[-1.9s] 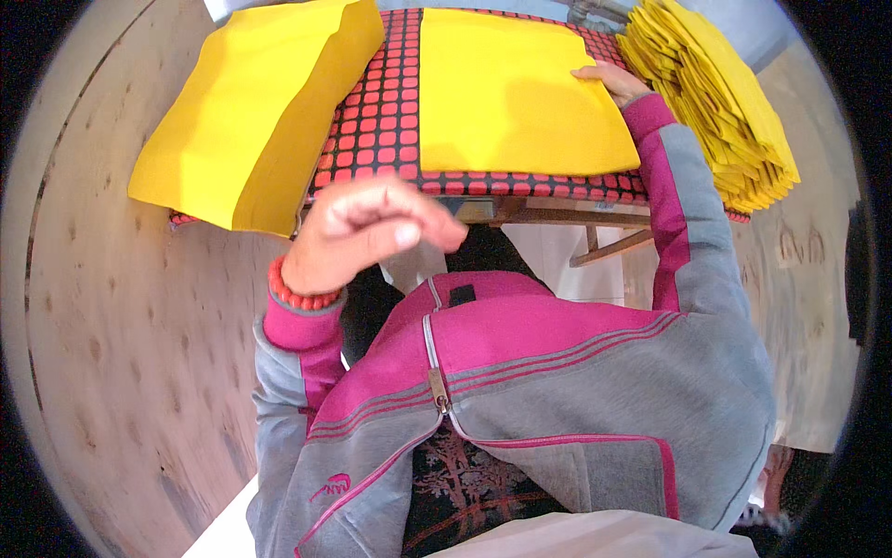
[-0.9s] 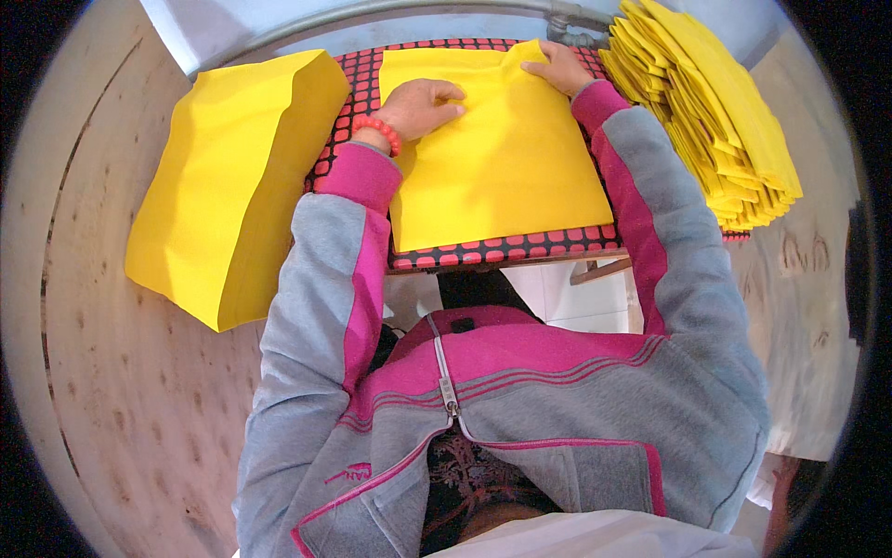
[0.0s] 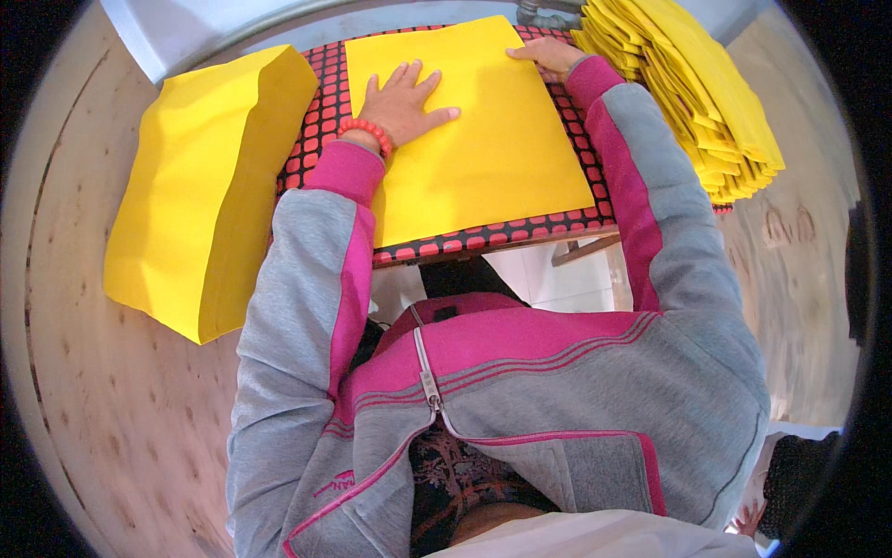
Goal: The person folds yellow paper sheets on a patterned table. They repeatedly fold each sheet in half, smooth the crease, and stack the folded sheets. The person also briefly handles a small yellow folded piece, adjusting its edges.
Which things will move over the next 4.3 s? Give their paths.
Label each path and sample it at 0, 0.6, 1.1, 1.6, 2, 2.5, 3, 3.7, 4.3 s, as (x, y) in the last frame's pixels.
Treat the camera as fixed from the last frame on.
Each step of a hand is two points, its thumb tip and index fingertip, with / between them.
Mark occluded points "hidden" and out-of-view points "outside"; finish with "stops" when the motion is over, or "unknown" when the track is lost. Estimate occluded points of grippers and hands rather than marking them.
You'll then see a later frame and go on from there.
yellow sheet: (463, 126) (471, 125) (466, 133) (470, 132) (474, 128) (476, 126) (475, 127) (486, 115) (444, 114)
left hand: (452, 115)/(433, 73) (457, 139)/(454, 97) (454, 137)/(447, 95) (455, 143)/(453, 101) (457, 144)/(450, 104) (454, 149)/(448, 108) (446, 142)/(437, 105) (440, 130)/(426, 96) (525, 224)/(499, 160)
right hand: (503, 51)/(508, 63) (509, 59)/(516, 62) (486, 51)/(488, 43) (494, 54)/(499, 48) (550, 68)/(554, 90) (543, 90)/(553, 80) (541, 76)/(542, 66) (519, 57)/(527, 58) (539, 103)/(532, 98)

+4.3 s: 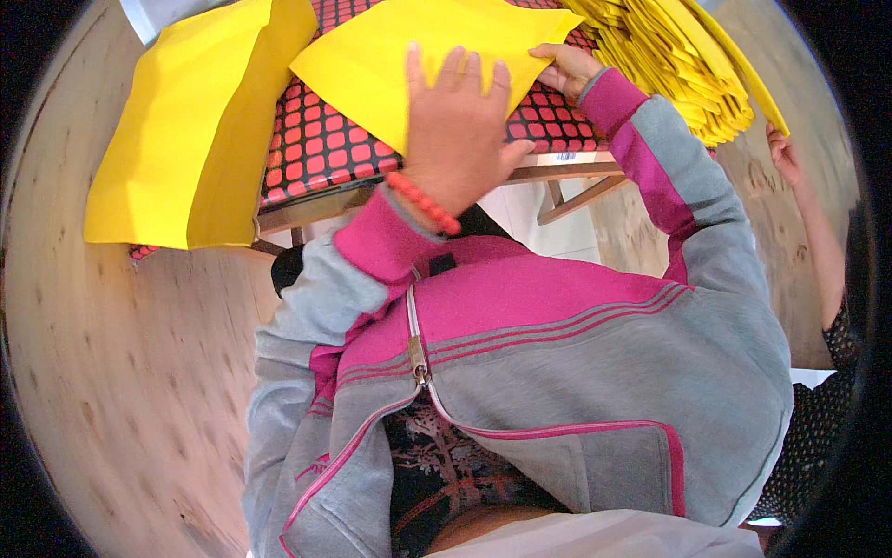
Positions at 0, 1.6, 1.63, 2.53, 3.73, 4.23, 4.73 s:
yellow sheet: (435, 59) (460, 71) (462, 70) (454, 69) (437, 75) stops
left hand: (525, 132)/(499, 71) (329, 138)/(329, 134) (328, 133)/(328, 128) (319, 96)/(311, 96) (311, 120)/(293, 91) (391, 103)/(392, 60) (500, 144)/(476, 81)
right hand: (527, 47)/(520, 44) (582, 108)/(570, 96) (582, 104)/(569, 94) (560, 74)/(571, 75) (564, 73)/(573, 56) (564, 74)/(575, 58) (571, 74)/(581, 58)

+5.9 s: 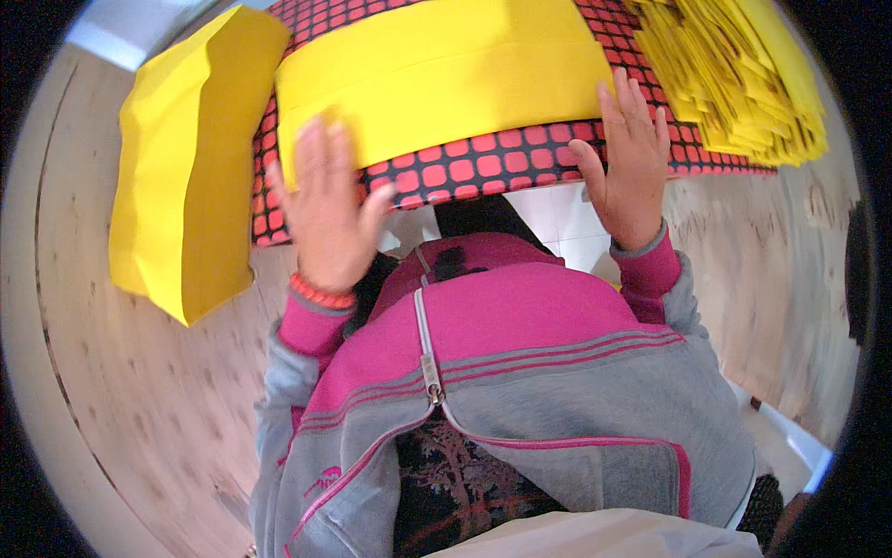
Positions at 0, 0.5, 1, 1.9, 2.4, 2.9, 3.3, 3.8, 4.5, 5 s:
yellow sheet: (439, 77) (440, 77) (447, 73) (490, 49) (467, 120) (453, 157) (449, 134) (468, 114) (449, 106) (453, 81)
left hand: (383, 187)/(346, 123) (392, 200)/(351, 132) (437, 187)/(430, 120) (370, 96)/(375, 67) (428, 160)/(457, 150) (356, 202)/(392, 170) (371, 103)/(390, 90) (425, 138)/(409, 87) (328, 204)/(339, 185) (306, 155)/(308, 152)
right hand: (562, 142)/(596, 88) (562, 149)/(574, 98) (513, 169)/(519, 117) (620, 128)/(619, 119) (477, 266)/(488, 251) (546, 161)/(537, 107) (518, 179)/(506, 164) (461, 173)/(466, 162) (588, 137)/(569, 121) (604, 69)/(589, 55)

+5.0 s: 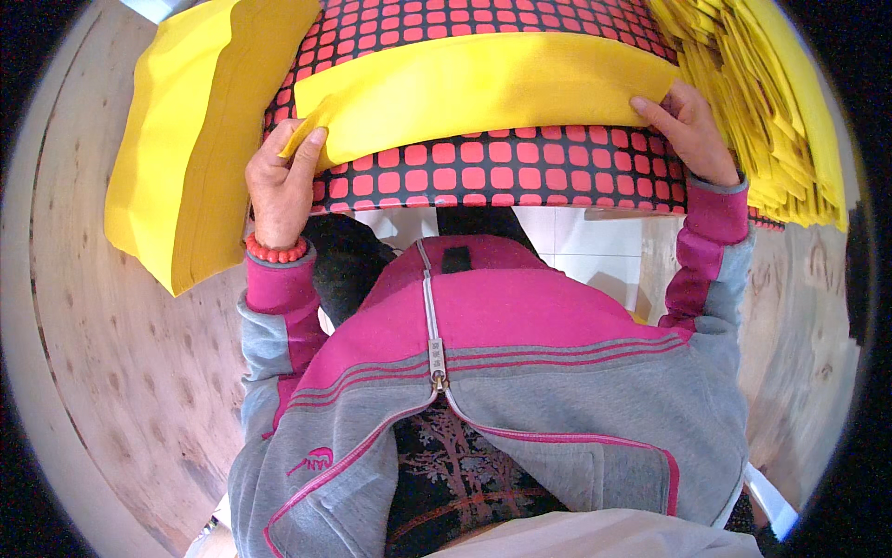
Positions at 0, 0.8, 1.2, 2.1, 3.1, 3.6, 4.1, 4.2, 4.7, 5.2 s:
yellow sheet: (481, 84) (461, 91) (458, 92) (492, 88) (461, 97) (453, 100) (469, 102) (469, 102) (458, 103) (483, 98)
left hand: (318, 134)/(320, 131) (315, 111)/(285, 75) (336, 116)/(308, 65) (496, 142)/(494, 78) (508, 155)/(505, 92) (447, 173)/(420, 138) (420, 193)/(398, 156) (429, 191)/(408, 150) (462, 201)/(448, 163) (479, 120)/(472, 69)
right hand: (633, 98)/(620, 81) (625, 91)/(627, 80) (621, 94)/(629, 66) (518, 145)/(528, 100) (584, 98)/(585, 66) (559, 114)/(566, 64) (567, 118)/(575, 68) (566, 117)/(574, 68) (560, 118)/(572, 68) (558, 118)/(571, 65)

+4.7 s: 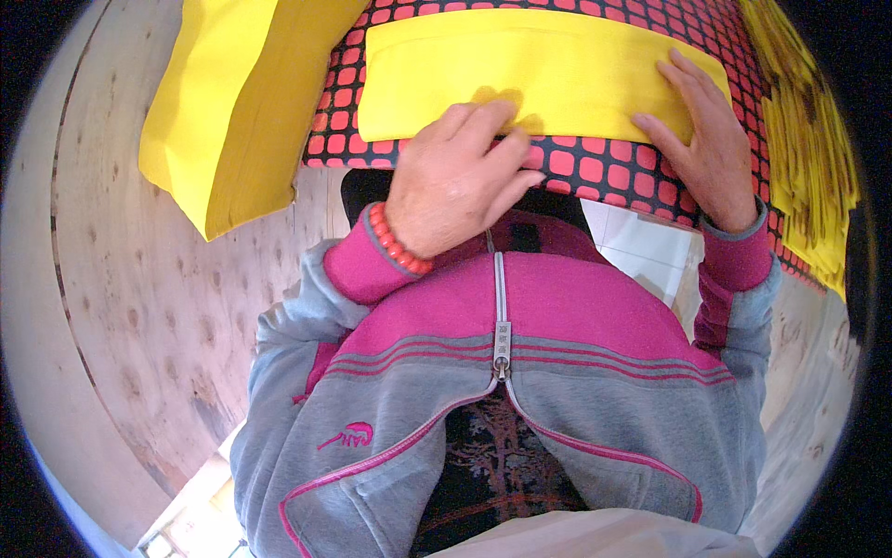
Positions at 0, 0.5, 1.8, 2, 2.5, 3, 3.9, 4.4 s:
yellow sheet: (544, 73) (598, 81) (572, 69) (576, 71) (585, 73) (559, 84) (542, 226) outside
left hand: (531, 180)/(524, 136) (564, 96)/(563, 39) (439, 72)/(402, 19) (456, 56)/(429, 4) (425, 62)/(393, 15) (525, 211)/(551, 214) (482, 155)/(513, 112) outside
right hand: (647, 115)/(668, 66) (646, 114)/(668, 62) (696, 86)/(700, 60) (679, 68)/(684, 36) (688, 75)/(696, 48) (688, 86)/(698, 74) outside unknown

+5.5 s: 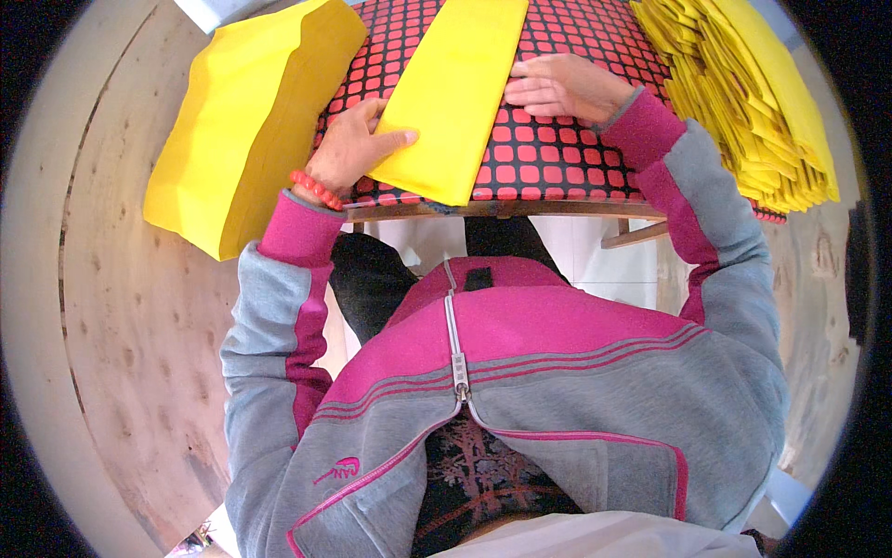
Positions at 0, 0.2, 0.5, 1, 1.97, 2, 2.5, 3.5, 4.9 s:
yellow sheet: (453, 86) (455, 86) (459, 78) (453, 71) (450, 92) (450, 92) (450, 92) (425, 140) (526, 149)
left hand: (413, 133)/(404, 116) (392, 138)/(364, 106) (447, 134)/(430, 80) (461, 176)/(450, 106) (429, 198)/(429, 136) (428, 182)/(427, 124) (446, 233)/(442, 159) (336, 198)/(389, 200) (505, 221)/(521, 255)
right hand: (518, 63)/(503, 75) (536, 68)/(527, 78) (468, 51)/(462, 34) (445, 68)/(427, 45) outside outside (465, 9)/outside (507, 4)/(489, 14) (557, 232)/(559, 197)

